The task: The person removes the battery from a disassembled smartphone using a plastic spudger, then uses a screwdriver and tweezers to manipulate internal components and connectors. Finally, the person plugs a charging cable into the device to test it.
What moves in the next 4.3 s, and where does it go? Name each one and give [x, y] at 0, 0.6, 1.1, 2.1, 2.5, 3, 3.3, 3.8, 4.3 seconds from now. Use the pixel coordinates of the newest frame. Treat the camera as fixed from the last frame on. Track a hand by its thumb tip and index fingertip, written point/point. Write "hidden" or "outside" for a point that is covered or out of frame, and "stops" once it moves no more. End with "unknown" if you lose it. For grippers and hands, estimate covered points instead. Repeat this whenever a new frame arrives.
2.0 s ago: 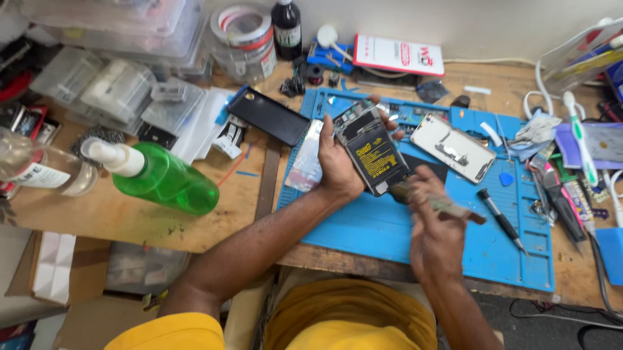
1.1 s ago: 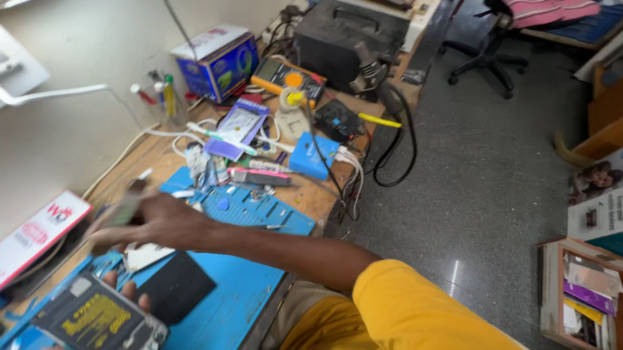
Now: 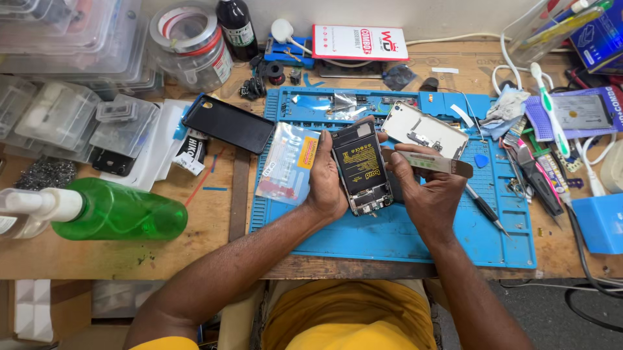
flat metal pry tool with label: [428, 162] [421, 168] [415, 164] [426, 153] [427, 180] [398, 190] [426, 158] [426, 158] [417, 176]
left hand: [321, 129]/[370, 120] [318, 132]/[367, 120] [320, 137]/[370, 126] [318, 126]/[369, 118] [308, 123]/[356, 110] [308, 127]/[357, 112] [315, 122]/[364, 115] [316, 121]/[368, 116] [308, 124]/[361, 112]
right hand: [395, 158]/[398, 147] [387, 160]/[388, 151] [385, 159]/[384, 152] [394, 154]/[392, 146] [386, 172]/[387, 164] [378, 176]/[381, 165] [395, 163]/[390, 159] [393, 166]/[387, 162] [381, 163]/[384, 149]

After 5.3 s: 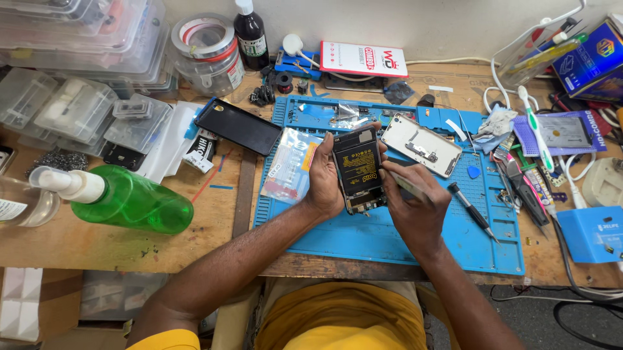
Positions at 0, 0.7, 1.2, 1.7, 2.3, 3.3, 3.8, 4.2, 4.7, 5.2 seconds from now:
opened smartphone chassis: [360, 170] [362, 176] [370, 179] [371, 180] [360, 169] [354, 166] [352, 167] [353, 168] [353, 169] [359, 173]
black phone battery with yellow print: [359, 168] [361, 174] [370, 178] [371, 179] [359, 166] [354, 164] [352, 165] [353, 167] [353, 168] [359, 171]
flat metal pry tool with label: [407, 185] [432, 165] [426, 171] [419, 138] [438, 165] [441, 167] [421, 173] [422, 173] [423, 171] [425, 167]
left hand: [325, 129]/[375, 124] [330, 130]/[381, 130] [344, 137]/[393, 136] [353, 144]/[400, 144] [321, 126]/[376, 126] [313, 126]/[367, 124] [312, 130]/[363, 123] [314, 131]/[367, 126] [316, 134]/[368, 130] [325, 129]/[379, 131]
right hand: [384, 174]/[386, 162] [395, 171]/[395, 163] [394, 166]/[390, 150] [402, 171]/[404, 163] [409, 163]/[406, 156] [417, 168]/[413, 158] [392, 172]/[397, 162] stops

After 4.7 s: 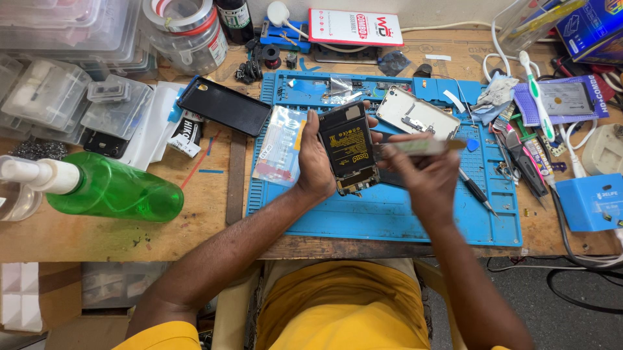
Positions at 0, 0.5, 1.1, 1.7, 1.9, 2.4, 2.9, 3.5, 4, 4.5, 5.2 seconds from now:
opened smartphone chassis: [349, 148] [354, 152] [355, 152] [356, 147] [356, 154] [352, 147] [339, 146] [340, 151] [341, 150] [337, 147] [329, 132]
black phone battery with yellow print: [349, 147] [354, 150] [384, 144] [381, 138] [368, 146] [354, 140] [348, 147] [350, 149] [351, 148] [347, 149] [337, 127]
flat metal pry tool with label: [421, 147] [422, 142] [429, 138] [414, 129] [409, 134] [426, 143] [389, 145] [386, 142] [387, 139] [375, 131] [366, 167]
left hand: [308, 112]/[363, 106] [317, 107]/[374, 106] [323, 106]/[377, 105] [320, 105]/[370, 96] [326, 110]/[371, 103] [320, 98]/[363, 97] [381, 105]/[359, 102] [369, 104]/[361, 105] [366, 103]/[363, 114] [359, 120]/[365, 100] [326, 95]/[340, 93]
right hand: [390, 148]/[392, 141] [387, 150]/[390, 141] [400, 143]/[405, 131] [399, 132]/[402, 117] [380, 136]/[394, 125] [405, 136]/[393, 128] [356, 146]/[352, 141] [361, 143]/[356, 148] [361, 139]/[358, 151] [358, 134]/[355, 146] [349, 160]/[342, 143]

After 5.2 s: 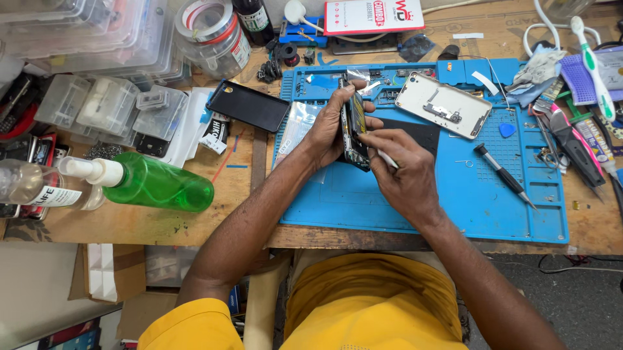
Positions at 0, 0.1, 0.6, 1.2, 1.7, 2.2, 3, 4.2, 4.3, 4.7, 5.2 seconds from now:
opened smartphone chassis: [352, 124] [351, 123] [362, 128] [359, 130] [353, 127] [348, 126] [353, 139] [344, 159] [343, 162] [327, 189] [327, 189]
black phone battery with yellow print: [358, 119] [357, 117] [364, 117] [374, 118] [389, 123] [399, 119] [417, 116] [421, 128] [418, 129] [400, 117] [392, 111]
flat metal pry tool with label: [386, 158] [380, 166] [383, 127] [379, 127] [424, 117] [434, 116] [463, 116] [479, 131] [477, 130] [443, 108] [415, 141]
left hand: [347, 87]/[364, 85] [346, 86]/[363, 83] [368, 100]/[367, 85] [365, 104]/[369, 78] [353, 94]/[366, 70] [348, 92]/[364, 69] [361, 106]/[389, 89] [361, 137]/[356, 120] [367, 132]/[364, 110] [363, 99]/[402, 85] [361, 97]/[385, 67]
right hand: [370, 152]/[361, 134] [369, 159]/[358, 139] [370, 128]/[369, 114] [376, 128]/[377, 110] [406, 119]/[405, 102] [401, 118]/[405, 109] [436, 113]/[426, 101] [450, 126]/[443, 126] [450, 127]/[441, 128] [415, 105]/[425, 98] [394, 123]/[400, 117]

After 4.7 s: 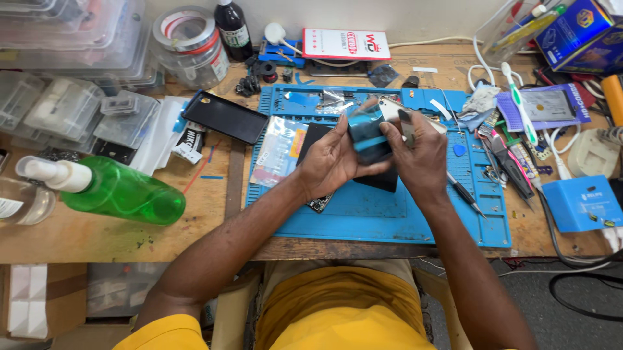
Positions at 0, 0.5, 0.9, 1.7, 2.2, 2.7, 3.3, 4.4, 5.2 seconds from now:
opened smartphone chassis: [320, 199] [320, 199] [320, 199] [320, 199] [320, 199] [320, 199] [320, 199] [320, 199] [327, 163]
black phone battery with yellow print: [370, 135] [363, 129] [364, 131] [359, 126] [353, 124] [363, 128] [379, 120] [437, 72] [443, 97]
flat metal pry tool with label: [407, 128] [376, 154] [434, 121] [364, 176] [400, 149] [415, 123] [436, 132] [434, 71] [440, 135]
left hand: [337, 117]/[371, 106] [337, 115]/[356, 89] [334, 115]/[363, 94] [328, 113]/[361, 94] [343, 116]/[352, 88] [357, 125]/[367, 122] [335, 102]/[361, 122] [299, 82]/[296, 75] [346, 194]/[317, 154]
right hand: [383, 124]/[392, 119] [366, 140]/[372, 134] [407, 108]/[411, 113] [357, 159]/[361, 146] [377, 138]/[384, 127] [379, 130]/[379, 132] [392, 124]/[401, 120] [455, 70]/[439, 63] [438, 135]/[425, 140]

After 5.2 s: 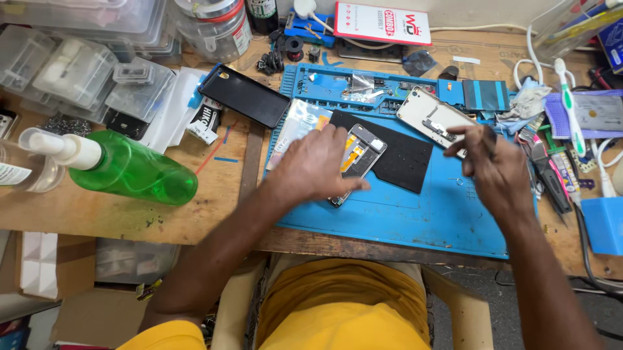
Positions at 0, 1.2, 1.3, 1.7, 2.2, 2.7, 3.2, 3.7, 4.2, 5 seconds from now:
opened smartphone chassis: [354, 161] [376, 155] [375, 159] [373, 178] stops
flat metal pry tool with label: [487, 142] [420, 200] [419, 201] [522, 167] [517, 172] stops
black precision screwdriver: [495, 201] [495, 201] [495, 201] [495, 201] [470, 171] [445, 142] [431, 141] [424, 134] [419, 129] [417, 134]
black foam pad: [384, 152] [381, 154] [380, 158] [379, 177] stops
left hand: [362, 188]/[335, 143] [344, 176]/[365, 132] [345, 179]/[363, 136] [345, 203]/[355, 151] [355, 206]/[380, 161] [363, 206]/[391, 174] [367, 208]/[393, 174] [393, 168]/[403, 124] [409, 147]/[423, 101] [410, 159]/[417, 115]
right hand: [470, 135]/[454, 138] [416, 187]/[412, 178] [420, 186]/[415, 180] [490, 184]/[499, 158] [478, 183]/[482, 177] [427, 151]/[473, 116] [410, 155]/[445, 121] [418, 143]/[433, 105] [406, 141]/[419, 100] [410, 149]/[422, 109]

